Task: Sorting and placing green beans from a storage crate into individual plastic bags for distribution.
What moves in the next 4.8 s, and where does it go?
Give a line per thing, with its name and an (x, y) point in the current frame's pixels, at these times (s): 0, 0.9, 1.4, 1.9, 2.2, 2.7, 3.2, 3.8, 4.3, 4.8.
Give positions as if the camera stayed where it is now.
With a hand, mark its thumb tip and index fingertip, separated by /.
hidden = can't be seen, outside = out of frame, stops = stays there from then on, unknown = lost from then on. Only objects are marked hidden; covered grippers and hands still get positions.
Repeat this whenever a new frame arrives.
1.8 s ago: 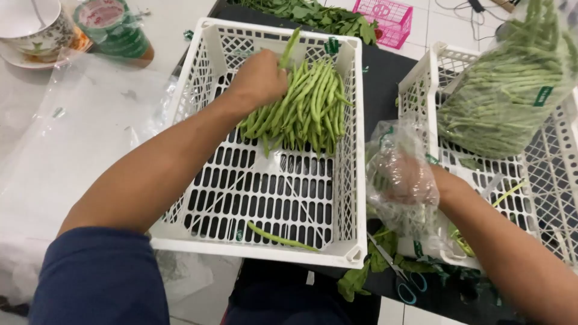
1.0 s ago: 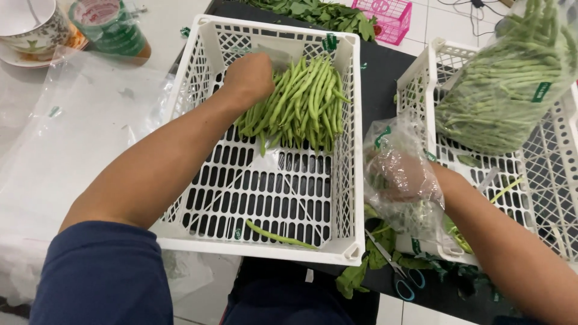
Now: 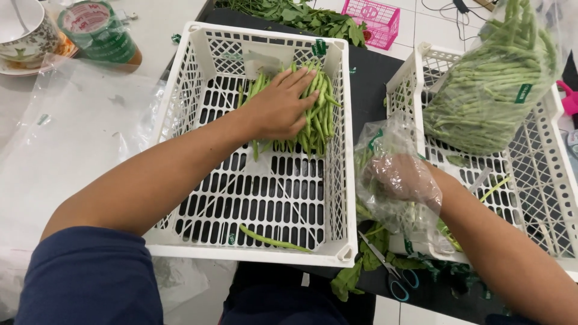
clear plastic bag partly filled with green beans: (395, 177) (417, 168) (425, 163) (437, 160) (440, 162) (440, 162) (440, 162) (415, 165) (402, 163) (400, 165)
small bunch of green beans: hidden hidden (468, 99) (560, 68) outside (495, 64) (417, 111) (353, 84) (343, 78) (346, 76)
left hand: (301, 118)/(318, 96) (289, 99)/(317, 100) (302, 102)/(313, 105) (304, 101)/(313, 104) (306, 98)/(316, 101) (370, 102)/(383, 70) (388, 148)/(394, 139) (347, 122)/(349, 130) (337, 109)/(349, 114) (332, 101)/(344, 109)
right hand: (378, 192)/(370, 169) (498, 180)/(401, 143) (449, 108)/(435, 104) (524, 69)/(524, 62) outside (465, 84)/(469, 65) (399, 140)/(413, 100) (431, 161)/(412, 159) (388, 165)/(381, 164) (396, 179)/(380, 166)

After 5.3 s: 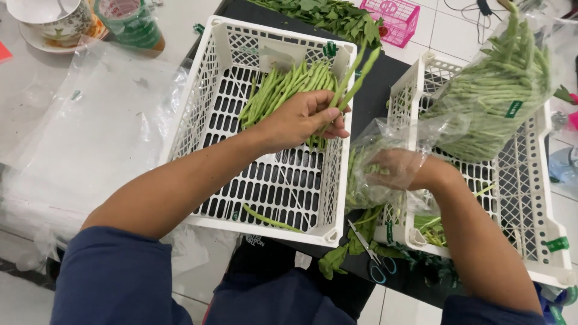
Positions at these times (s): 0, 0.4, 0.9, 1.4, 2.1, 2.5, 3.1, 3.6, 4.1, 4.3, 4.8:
clear plastic bag partly filled with green beans: (388, 165) (386, 164) (387, 166) (386, 163) (386, 166) (381, 168) (381, 168) (381, 171) (386, 170) (401, 160) (410, 133)
small bunch of green beans: (350, 86) (337, 86) (341, 85) (336, 77) (272, 84) (276, 95) hidden hidden hidden hidden hidden
left hand: (335, 110)/(345, 112) (329, 105)/(338, 111) (335, 108)/(345, 106) (330, 100)/(340, 98) (260, 101)/(264, 102) (273, 101)/(268, 108) (293, 85)/(305, 89) (294, 84)/(305, 89) (298, 85)/(305, 91) stops
right hand: (361, 180)/(362, 168) (367, 185)/(365, 170) (366, 189)/(363, 173) (366, 189)/(364, 171) (366, 182)/(359, 172) (359, 188)/(359, 181) (357, 188)/(360, 181) (360, 197)/(365, 182) (365, 174)/(362, 168) (360, 164)/(356, 158) (377, 139)/(362, 137)

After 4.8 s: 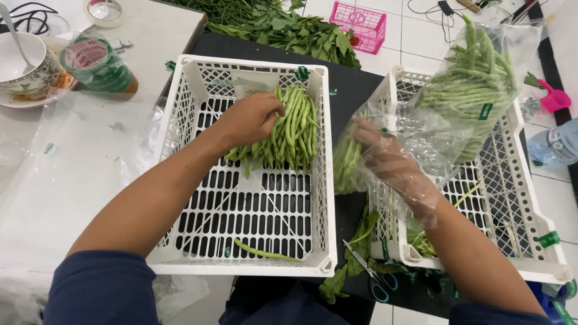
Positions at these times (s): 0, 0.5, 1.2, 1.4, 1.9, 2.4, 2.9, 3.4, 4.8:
clear plastic bag partly filled with green beans: (388, 153) (390, 155) (388, 157) (391, 159) (399, 155) (406, 149) stops
small bunch of green beans: hidden hidden (365, 151) (374, 151) (403, 159) (367, 157) (317, 155) (308, 169) (322, 135)
left hand: (274, 113)/(283, 118) (275, 116)/(284, 118) (274, 115)/(282, 118) (272, 117)/(281, 123) (267, 117)/(276, 123) (274, 117)/(283, 119) (310, 143)/(330, 124) (312, 134)/(324, 148) (325, 141)/(320, 152)
right hand: (358, 160)/(343, 160) (383, 133)/(386, 125) (388, 150)/(384, 152) (392, 145)/(381, 144) (420, 165)/(413, 166) (571, 102)/(551, 86) (317, 155)/(302, 166) (309, 159)/(296, 183) (322, 148)/(309, 170)

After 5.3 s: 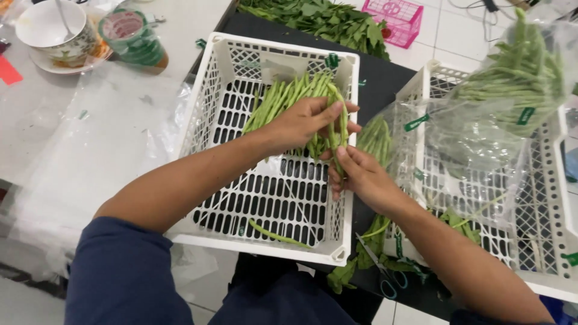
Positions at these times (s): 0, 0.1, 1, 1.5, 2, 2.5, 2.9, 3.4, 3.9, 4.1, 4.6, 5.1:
clear plastic bag partly filled with green beans: (433, 146) (433, 146) (433, 146) (433, 146) (433, 146) (433, 146) (419, 147) (402, 165) (403, 163) (406, 165) (411, 163) (415, 163)
small bunch of green beans: (339, 126) (337, 125) (334, 133) (343, 124) (340, 125) (287, 99) (282, 108) (283, 98) (283, 99) (279, 100) (277, 97) hidden
left hand: (341, 103)/(360, 112) (339, 97)/(357, 107) (328, 89)/(352, 104) (334, 93)/(342, 93) (349, 119)/(348, 127) (298, 81)/(300, 89) (288, 107)/(278, 84) (286, 95)/(290, 89) (286, 87)/(289, 84) (278, 94)/(278, 86) (282, 99)/(274, 91) (284, 92)/(275, 86)
right hand: (340, 146)/(322, 159) (341, 147)/(321, 161) (340, 153)/(316, 165) (348, 145)/(335, 168) (345, 149)/(332, 171) (508, 129)/(498, 158) (372, 165)/(364, 162) (370, 180)/(350, 162) (370, 179)/(355, 160) (377, 176)/(354, 163) (377, 173)/(362, 170) (384, 172)/(368, 164)

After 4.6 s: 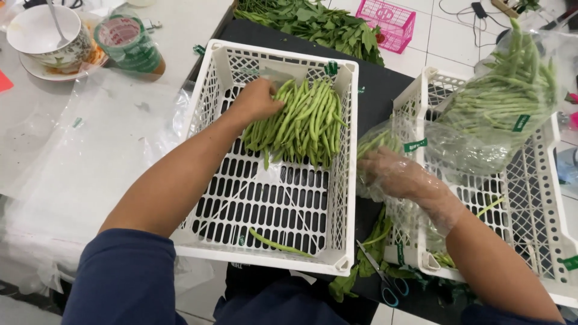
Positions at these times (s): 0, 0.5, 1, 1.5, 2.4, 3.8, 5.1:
left hand: (284, 106)/(276, 99) (287, 100)/(277, 94) (287, 95)/(276, 93) (287, 96)/(277, 94) (288, 96)/(275, 98) (291, 105)/(277, 101) (285, 97)/(277, 99)
right hand: (380, 180)/(364, 177) (387, 179)/(370, 171) (379, 180)/(371, 171) (385, 164)/(386, 160) (379, 157)/(379, 150) (394, 179)/(386, 169) (399, 173)/(386, 163)

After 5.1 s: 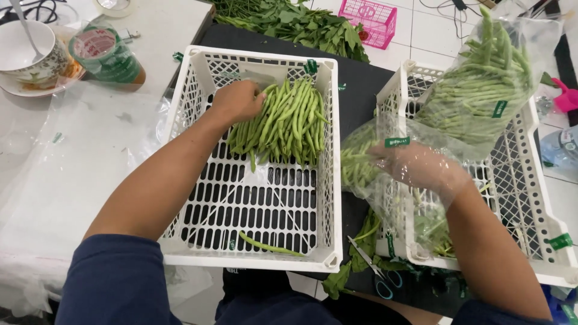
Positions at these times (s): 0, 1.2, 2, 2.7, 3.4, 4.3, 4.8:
clear plastic bag partly filled with green beans: (397, 167) (371, 196) stops
small bunch of green beans: (366, 158) (560, 107) (367, 94) (333, 116) (329, 115) (332, 110) (326, 114)
left hand: (264, 98)/(258, 101) (264, 93)/(260, 95) (322, 126)/(341, 89) (334, 132)/(356, 106) (321, 121)/(350, 106) (315, 116)/(345, 100) (317, 121)/(346, 102)
right hand: (383, 165)/(370, 156) (557, 138)/(524, 140) (387, 119)/(384, 98) (350, 140)/(351, 115) (347, 149)/(340, 136) (355, 137)/(345, 129) (347, 149)/(340, 137)

